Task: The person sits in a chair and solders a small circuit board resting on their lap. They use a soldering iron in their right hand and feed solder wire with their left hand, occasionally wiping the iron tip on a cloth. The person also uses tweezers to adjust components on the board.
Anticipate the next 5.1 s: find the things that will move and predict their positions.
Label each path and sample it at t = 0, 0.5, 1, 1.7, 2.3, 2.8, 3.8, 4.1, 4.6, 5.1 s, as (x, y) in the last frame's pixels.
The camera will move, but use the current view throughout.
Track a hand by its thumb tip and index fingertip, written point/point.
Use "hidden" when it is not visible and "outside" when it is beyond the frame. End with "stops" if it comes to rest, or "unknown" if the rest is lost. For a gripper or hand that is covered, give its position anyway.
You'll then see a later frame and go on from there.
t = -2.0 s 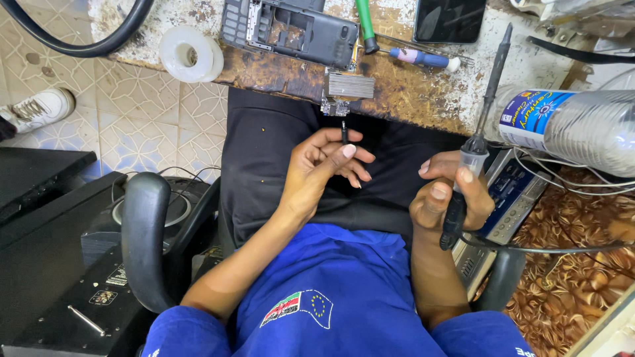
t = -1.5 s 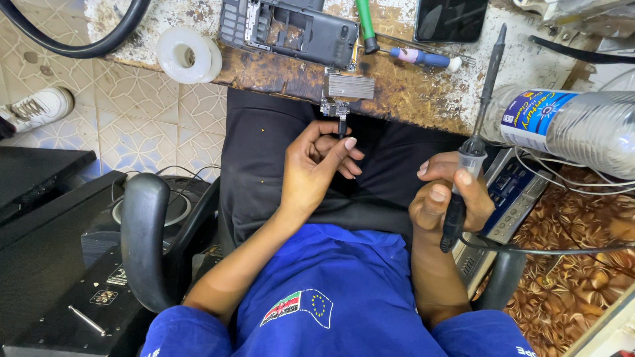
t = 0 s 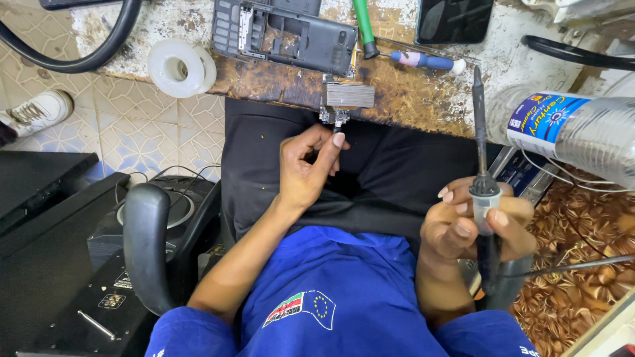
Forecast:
soldering iron with black handle: (485, 192) (473, 188) (472, 187) (472, 183) (470, 179) (467, 181) (443, 173) (429, 160) stops
left hand: (340, 135)/(344, 152) (341, 136)/(344, 151) (340, 133)/(344, 150) (340, 135)/(329, 157) (342, 135)/(336, 159) (342, 134)/(326, 161) (337, 138)/(324, 163) stops
right hand: (471, 223)/(495, 219) (477, 224)/(492, 213) (473, 220)/(491, 216) (474, 210)/(491, 212) (482, 208)/(490, 207) (478, 210)/(489, 207) (480, 188)/(477, 179) (462, 170)/(464, 165) (458, 159)/(457, 159) (459, 167)/(461, 164)

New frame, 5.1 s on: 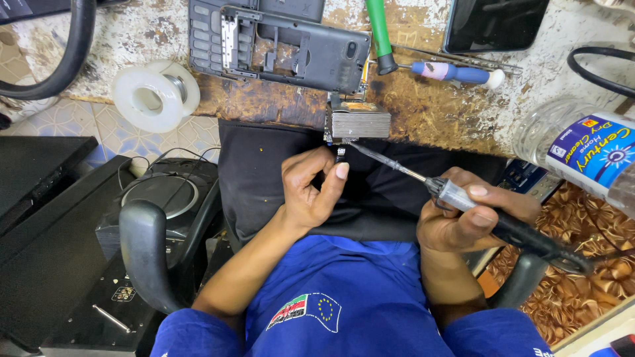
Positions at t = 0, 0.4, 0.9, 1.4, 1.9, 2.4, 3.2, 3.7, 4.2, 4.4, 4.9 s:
small black plug with metal connector tip: (340, 156) (340, 156) (336, 156) (336, 157) (336, 156) (334, 158) (330, 164) (334, 161) stops
left hand: (342, 164)/(324, 187) (342, 165)/(324, 186) (339, 166)/(320, 187) (338, 166)/(319, 188) (338, 167)/(320, 188) (337, 168)/(321, 188) (331, 174)/(312, 191) (334, 171)/(316, 189) stops

